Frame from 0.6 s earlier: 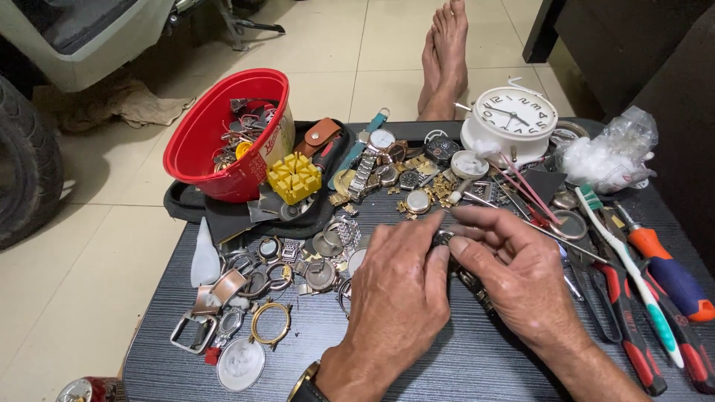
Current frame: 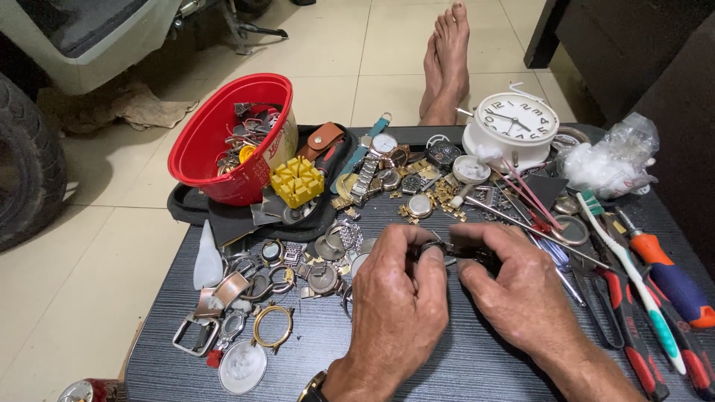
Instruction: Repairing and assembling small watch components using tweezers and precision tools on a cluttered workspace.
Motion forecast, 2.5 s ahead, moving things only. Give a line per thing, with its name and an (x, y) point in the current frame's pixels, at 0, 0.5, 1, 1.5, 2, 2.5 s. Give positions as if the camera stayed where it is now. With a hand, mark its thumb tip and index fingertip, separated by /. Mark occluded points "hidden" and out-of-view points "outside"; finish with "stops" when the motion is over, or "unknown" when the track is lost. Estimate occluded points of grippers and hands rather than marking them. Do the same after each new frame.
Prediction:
left hand: (433, 256)/(430, 245) (443, 258)/(440, 246) (445, 255)/(446, 246) (445, 262)/(439, 232) (443, 257)/(436, 243) (449, 260)/(439, 264)
right hand: (470, 273)/(453, 234) (467, 252)/(476, 228) (467, 245)/(455, 226) (466, 244)/(459, 229) (458, 248)/(445, 233) (463, 257)/(456, 243)

